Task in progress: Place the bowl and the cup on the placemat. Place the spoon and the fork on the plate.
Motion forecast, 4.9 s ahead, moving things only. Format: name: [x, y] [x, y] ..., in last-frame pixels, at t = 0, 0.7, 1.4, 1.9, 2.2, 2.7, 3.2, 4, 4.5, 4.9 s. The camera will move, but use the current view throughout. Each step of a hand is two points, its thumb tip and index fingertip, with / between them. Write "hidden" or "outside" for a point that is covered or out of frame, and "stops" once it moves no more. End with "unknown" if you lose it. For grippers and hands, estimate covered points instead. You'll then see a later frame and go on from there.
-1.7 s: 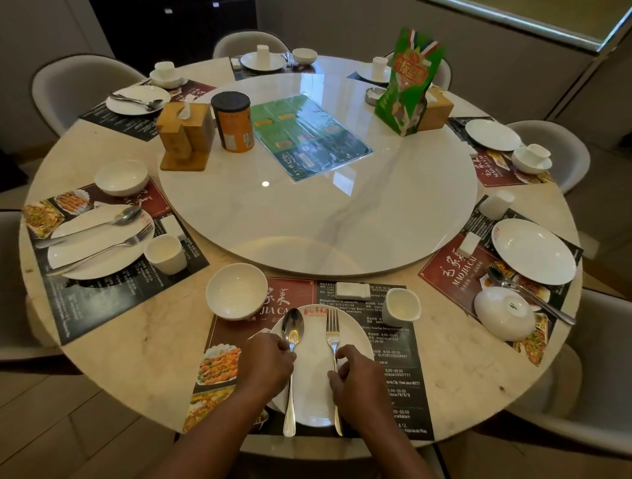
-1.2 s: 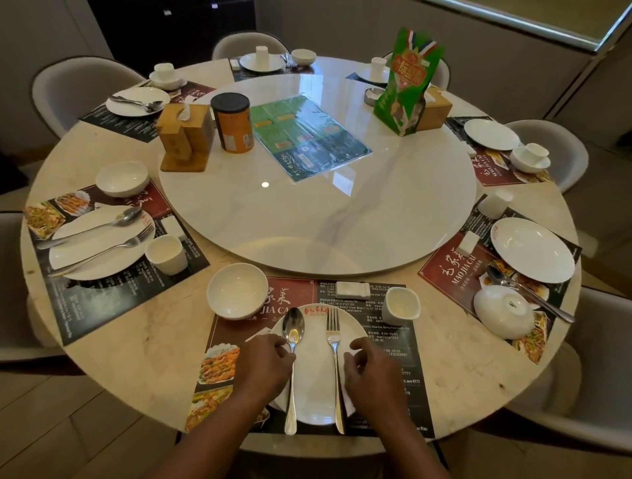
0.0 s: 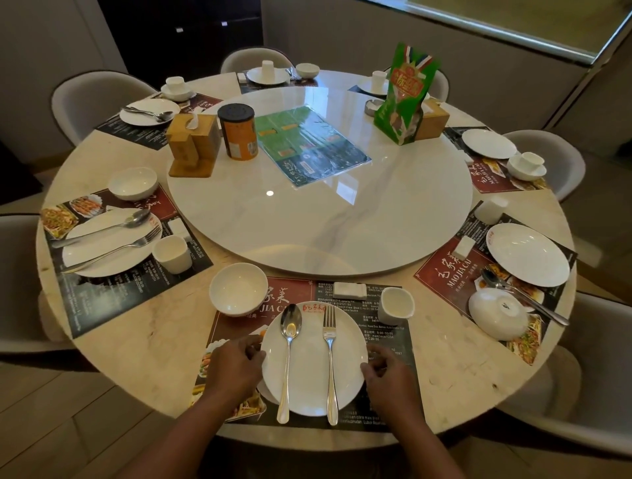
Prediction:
white bowl: [499, 313] [499, 313] [499, 313] [499, 313] [506, 314] [495, 315] [496, 302] [448, 276] [459, 273] [459, 273]
metal spoon: [522, 295] [522, 295] [522, 295] [522, 295] [522, 295] [522, 295] [522, 295] [522, 295] [522, 295] [515, 284]
left hand: [263, 349]/[263, 332] [276, 351]/[275, 336] [429, 360]/[432, 345] [528, 322]/[517, 302] [545, 323]/[503, 286] [536, 328]/[500, 287] [544, 307]/[497, 288] [448, 278]/[433, 267] [449, 279]/[434, 276] [512, 300]/[509, 296]
right hand: [363, 362]/[367, 342] [386, 395]/[387, 380] [532, 357]/[529, 348] [595, 299]/[585, 294] [568, 304]/[560, 298] [533, 324]/[510, 291] [521, 289]/[502, 273] [461, 254]/[451, 251] [500, 249]/[499, 249] [532, 298]/[517, 290]

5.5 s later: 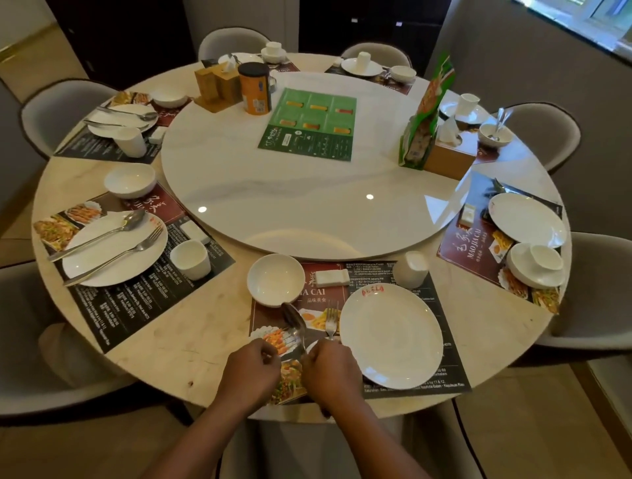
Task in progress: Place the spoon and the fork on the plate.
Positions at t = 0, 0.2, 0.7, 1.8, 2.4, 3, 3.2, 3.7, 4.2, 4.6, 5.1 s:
metal spoon: [301, 339] [316, 342] [369, 335] [373, 332] [337, 334] stops
metal fork: [331, 331] [334, 335] [338, 356] [353, 331] [402, 317] [407, 324] [409, 322] [412, 320] [383, 348] stops
white plate with red logo: [391, 335] [391, 335] [391, 335] [391, 335] [391, 335] [391, 335] [389, 336] [387, 337] [362, 346] [352, 346] [354, 347]
left hand: [278, 353]/[279, 350] [300, 355]/[308, 360] [345, 359]/[334, 357] [356, 338]/[350, 336] [405, 324]/[403, 326] [357, 342]/[337, 318] [356, 345]/[338, 317] [354, 345]/[337, 314] [316, 340]/[310, 327] [306, 338]/[304, 330] [307, 327]/[305, 316]
right hand: [307, 354]/[309, 363] [312, 340]/[314, 350] [367, 335]/[366, 336] [379, 336]/[378, 327] [403, 335]/[401, 321] [407, 337]/[405, 320] [409, 336]/[407, 320] [414, 330]/[417, 312] [412, 340]/[408, 327] [403, 340]/[402, 327] [428, 307]/[434, 288]

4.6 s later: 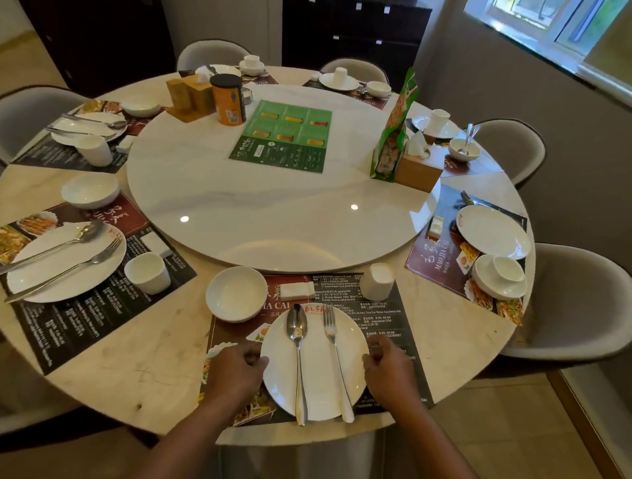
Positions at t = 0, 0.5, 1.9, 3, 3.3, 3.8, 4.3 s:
white square cup: [376, 281] [376, 281] [394, 306] [393, 300] stops
white chopstick rest: [296, 290] [296, 290] [296, 290] [328, 287] [354, 283] stops
left hand: [265, 354]/[265, 345] [265, 343]/[263, 332] [350, 302]/[341, 288] [341, 285]/[326, 278] [362, 283]/[352, 278] [343, 286]/[348, 279] [341, 281]/[340, 273]
right hand: [366, 355]/[366, 341] [390, 320]/[397, 300] [397, 328]/[392, 286] [391, 318]/[393, 285] [391, 318]/[393, 280] [391, 316]/[393, 280] [397, 319]/[403, 283]

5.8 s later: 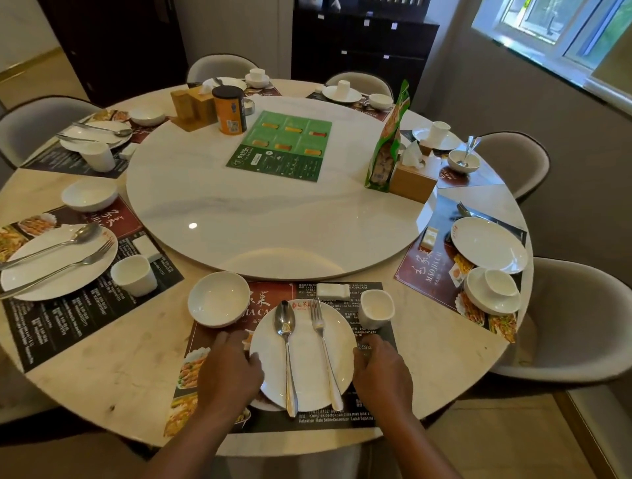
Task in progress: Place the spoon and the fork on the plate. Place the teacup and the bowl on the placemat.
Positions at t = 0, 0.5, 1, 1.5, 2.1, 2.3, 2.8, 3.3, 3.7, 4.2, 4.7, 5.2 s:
metal spoon: [287, 356] [283, 350] [283, 348] [295, 341] stops
white bowl with teacup inside: [493, 290] [493, 290] [493, 290] [493, 290] [493, 290] [493, 290] [493, 290] [493, 290] [493, 290] [493, 290] [492, 291] [439, 278]
left hand: [259, 352]/[250, 333] [296, 357]/[286, 327] [295, 355]/[287, 324] [257, 346]/[252, 329] [256, 352]/[250, 335] [255, 352]/[252, 336] [252, 354]/[248, 337] [324, 331]/[326, 318] [499, 340]/[493, 328] [511, 311]/[490, 292] [497, 295]/[476, 277] [443, 284]/[426, 267]
right hand: [356, 347]/[359, 340] [319, 358]/[321, 336] [315, 358]/[320, 337] [353, 356]/[356, 344] [354, 357]/[358, 342] [350, 359]/[355, 346] [350, 358]/[355, 344] [438, 367]/[434, 356] [548, 356]/[537, 347] [577, 303]/[567, 287] [524, 312]/[493, 261] [472, 295]/[436, 256]

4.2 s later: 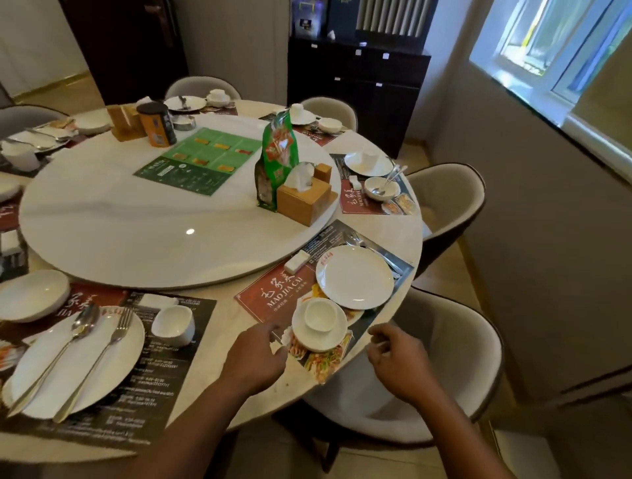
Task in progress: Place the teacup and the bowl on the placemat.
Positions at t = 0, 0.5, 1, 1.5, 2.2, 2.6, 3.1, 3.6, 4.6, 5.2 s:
white bowl with teacup inside: [319, 323] [318, 324] [275, 304] [264, 291] stops
white plate with red logo: [354, 277] [354, 277] [354, 277] [354, 277] [352, 285] [338, 295] [338, 293] [342, 289] stops
metal spoon: [373, 255] [373, 255] [373, 255] [373, 255] [373, 255] [373, 255] [373, 255] [365, 246] [380, 248] [338, 291]
left hand: [291, 346]/[285, 323] [307, 328]/[300, 307] [262, 309]/[253, 290] [236, 299]/[227, 291] [344, 300]/[328, 288] [327, 308]/[311, 294] [327, 306]/[312, 292] [360, 265]/[348, 252] [388, 255]/[387, 247] [350, 304]/[342, 297]
right hand: [366, 347]/[368, 329] [323, 350]/[318, 291] [284, 324]/[270, 280] [286, 301]/[271, 258] [372, 262]/[363, 249] [362, 271]/[354, 260] [376, 252]/[374, 251] [370, 255]/[368, 254] [369, 247]/[371, 252] [377, 251]/[372, 241]

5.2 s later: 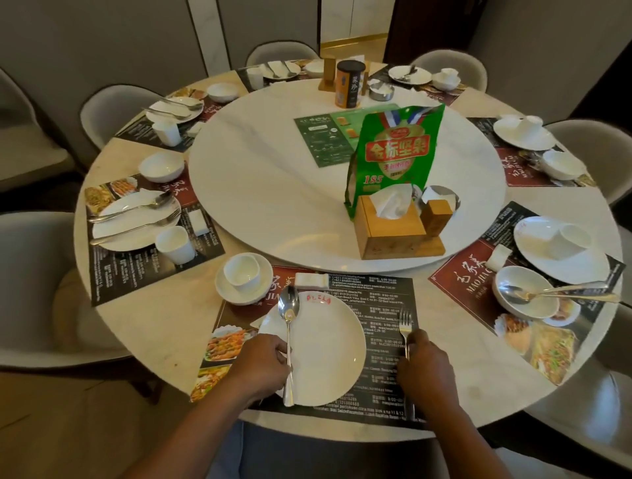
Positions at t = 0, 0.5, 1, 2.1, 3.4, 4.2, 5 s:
metal fork: [406, 346] [361, 352] [328, 350] stops
left hand: [287, 369]/[292, 354] [281, 366]/[290, 355] [284, 365]/[288, 345] [292, 363]/[295, 322] [267, 332]/[269, 306] [267, 339]/[267, 323] [269, 332]/[268, 307]
right hand: [395, 354]/[406, 338] [355, 342]/[361, 324] [323, 350]/[333, 335] [315, 359]/[327, 332] [352, 348]/[364, 326] [358, 344]/[364, 321] [335, 301]/[326, 279]

